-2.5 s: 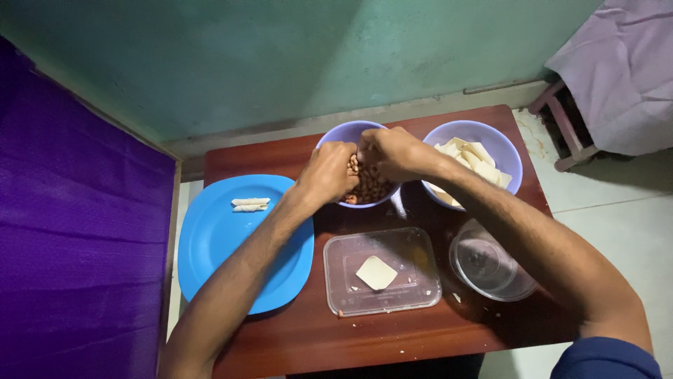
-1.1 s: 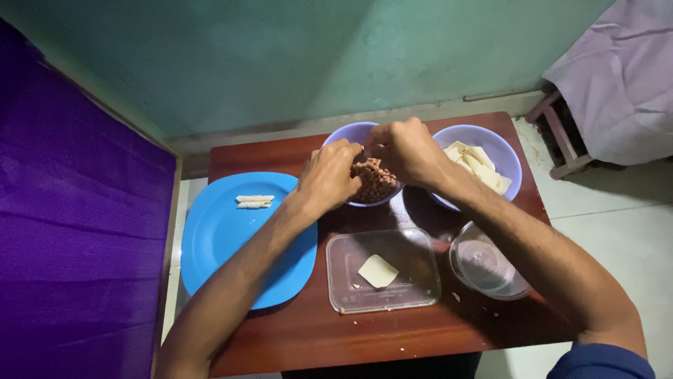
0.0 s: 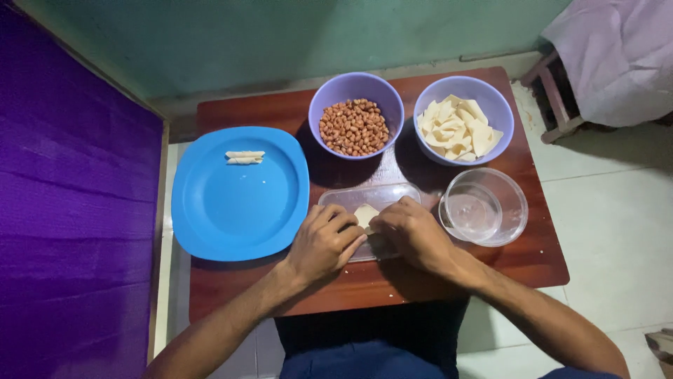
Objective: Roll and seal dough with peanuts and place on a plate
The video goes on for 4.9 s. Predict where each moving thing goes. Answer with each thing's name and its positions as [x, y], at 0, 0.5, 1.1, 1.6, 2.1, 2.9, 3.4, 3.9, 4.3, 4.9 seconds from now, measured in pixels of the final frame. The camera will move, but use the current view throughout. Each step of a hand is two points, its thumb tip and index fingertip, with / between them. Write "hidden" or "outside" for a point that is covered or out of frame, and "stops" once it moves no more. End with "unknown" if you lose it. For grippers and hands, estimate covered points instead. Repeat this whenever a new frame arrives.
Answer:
left hand: [363, 237]/[360, 234] [364, 231]/[363, 229] [363, 233]/[363, 230] [368, 232]/[364, 231] [368, 231]/[365, 231] [369, 230]/[366, 230] [369, 231]/[367, 229] [371, 229]/[368, 227] [368, 225]/[366, 226] [367, 222]/[365, 224]

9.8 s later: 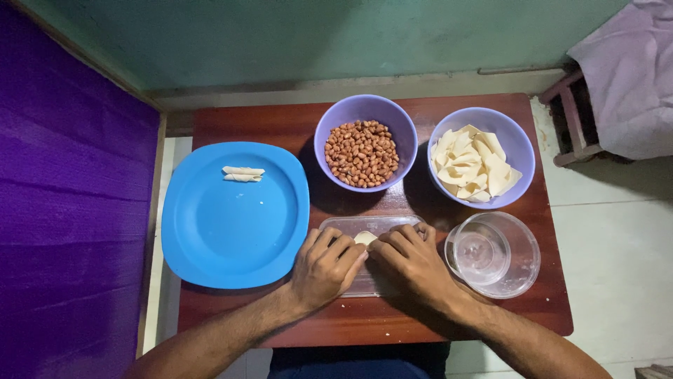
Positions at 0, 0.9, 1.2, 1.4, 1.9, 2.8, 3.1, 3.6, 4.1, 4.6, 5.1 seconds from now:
right hand: [376, 259]/[373, 248] [381, 258]/[371, 251] [382, 268]/[374, 252] [374, 263]/[372, 256] [381, 263]/[372, 247] [373, 261]/[371, 250] [373, 260]/[372, 248] [384, 273]/[372, 243] [375, 251]/[374, 243] stops

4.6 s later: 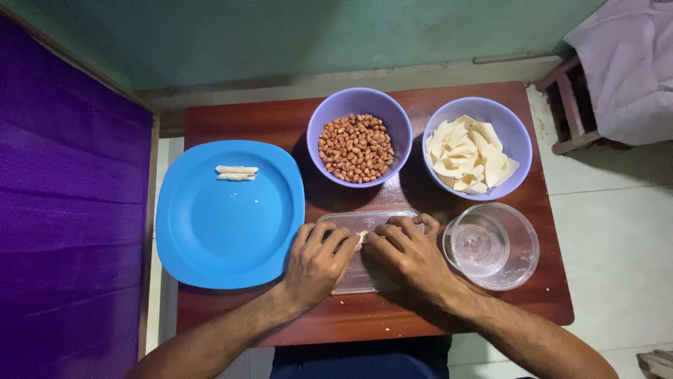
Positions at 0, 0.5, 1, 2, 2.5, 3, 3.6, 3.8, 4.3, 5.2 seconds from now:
pale square dough wrapper: [362, 239] [362, 238] [362, 240] [362, 242] [363, 242] [368, 243] [360, 225] [358, 222] [359, 222] [355, 229]
left hand: [357, 243]/[358, 239] [357, 245]/[359, 239] [358, 244]/[360, 240] [360, 246]/[360, 242] [360, 248]/[359, 238] [367, 264]/[363, 249] [366, 238]/[372, 222] [362, 232]/[366, 222] [371, 231]/[370, 226] [357, 234]/[361, 229]
right hand: [370, 248]/[363, 240] [373, 248]/[366, 239] [373, 249]/[368, 243] [369, 252]/[361, 245] [371, 252]/[365, 245] [383, 256]/[384, 241] [373, 236]/[373, 225] [376, 237]/[371, 224] [380, 235]/[374, 235] [444, 261]/[477, 258]

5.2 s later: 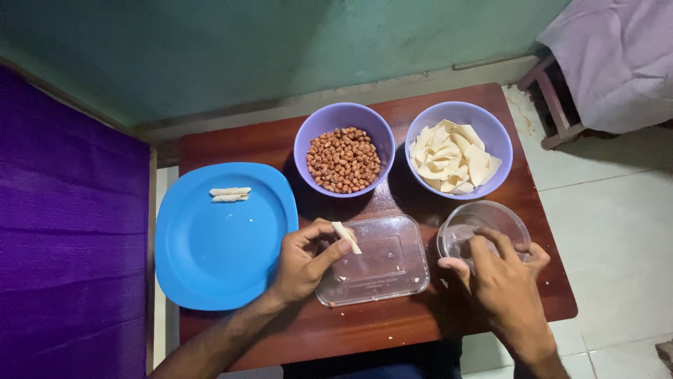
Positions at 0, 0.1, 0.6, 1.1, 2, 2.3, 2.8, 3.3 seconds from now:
right hand: [440, 263]/[472, 257] [441, 264]/[462, 264] [383, 278]/[393, 263] [367, 271]/[370, 254] [372, 269]/[373, 256] stops

